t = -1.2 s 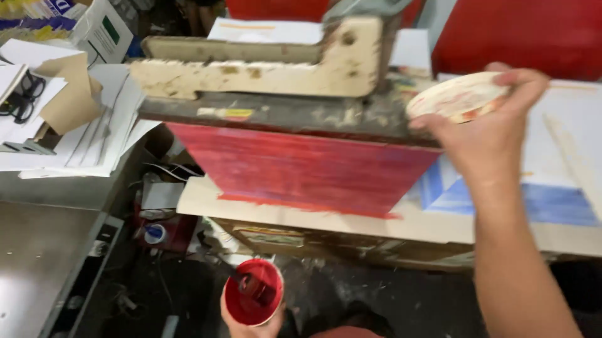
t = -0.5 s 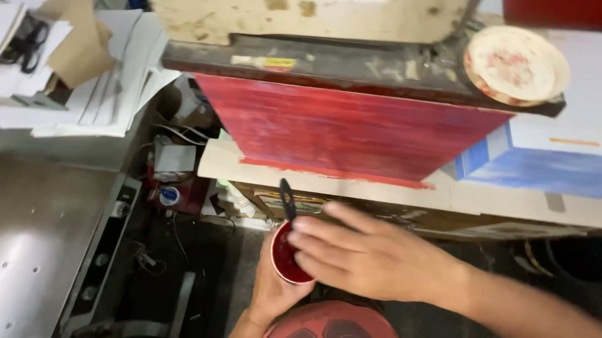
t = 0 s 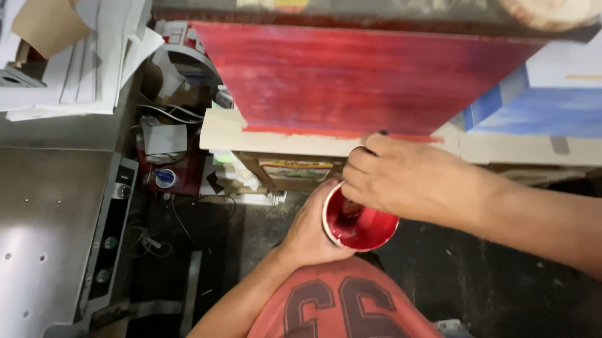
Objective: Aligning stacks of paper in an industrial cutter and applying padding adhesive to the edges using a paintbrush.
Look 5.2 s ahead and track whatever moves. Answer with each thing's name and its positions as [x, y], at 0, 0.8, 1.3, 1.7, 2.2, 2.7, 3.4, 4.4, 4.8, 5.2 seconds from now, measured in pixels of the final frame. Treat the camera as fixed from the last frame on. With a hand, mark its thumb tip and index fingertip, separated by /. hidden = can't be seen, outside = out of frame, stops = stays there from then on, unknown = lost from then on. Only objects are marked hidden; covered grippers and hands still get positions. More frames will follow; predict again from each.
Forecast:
cup of red adhesive: [360, 220] [339, 212] [329, 204] [283, 203] [250, 216] [247, 220] [252, 219] [250, 224] [243, 225] [234, 229]
black-handled paintbrush: [359, 184] [396, 220] [376, 226] [402, 175] [352, 153] [404, 157] [392, 162] [381, 155] [426, 167] [331, 146]
left hand: [356, 246]/[338, 182] [340, 241]/[310, 183] [344, 232]/[317, 177] [301, 232]/[263, 187] [275, 242]/[230, 206] [273, 243]/[228, 209] [276, 245]/[232, 209] [275, 248]/[229, 214] [270, 247]/[222, 216] [261, 251]/[214, 220]
right hand: [373, 191]/[360, 182] [430, 240]/[428, 237] [396, 254]/[390, 244] [401, 206]/[388, 205] [361, 179]/[352, 180] [392, 176]/[383, 176] [411, 181]/[415, 175] [402, 174]/[405, 164] [428, 192]/[422, 192] [337, 159]/[324, 168]

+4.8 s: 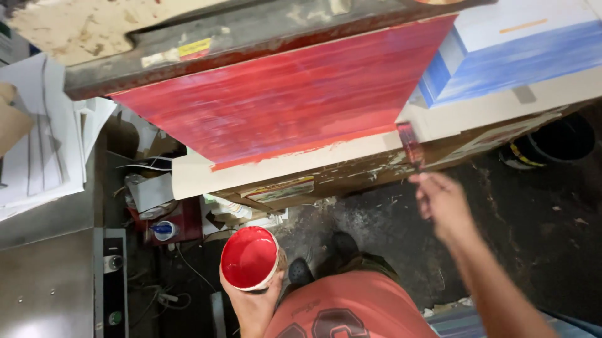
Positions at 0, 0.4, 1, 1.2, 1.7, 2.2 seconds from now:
cup of red adhesive: [250, 258] [242, 265] [235, 267] [237, 268] [241, 268] [249, 264]
black-handled paintbrush: [413, 152] [315, 157] [317, 156] [352, 149] [368, 142] [370, 143]
left hand: [283, 273]/[228, 255] [275, 279]/[220, 261] [268, 279]/[216, 262] [270, 279]/[218, 262] [273, 282]/[221, 262] [280, 279]/[228, 259]
right hand: [422, 176]/[416, 178] [325, 168]/[315, 180] [320, 177]/[312, 190] [341, 161]/[331, 172] [373, 153]/[381, 160] [379, 154]/[385, 164]

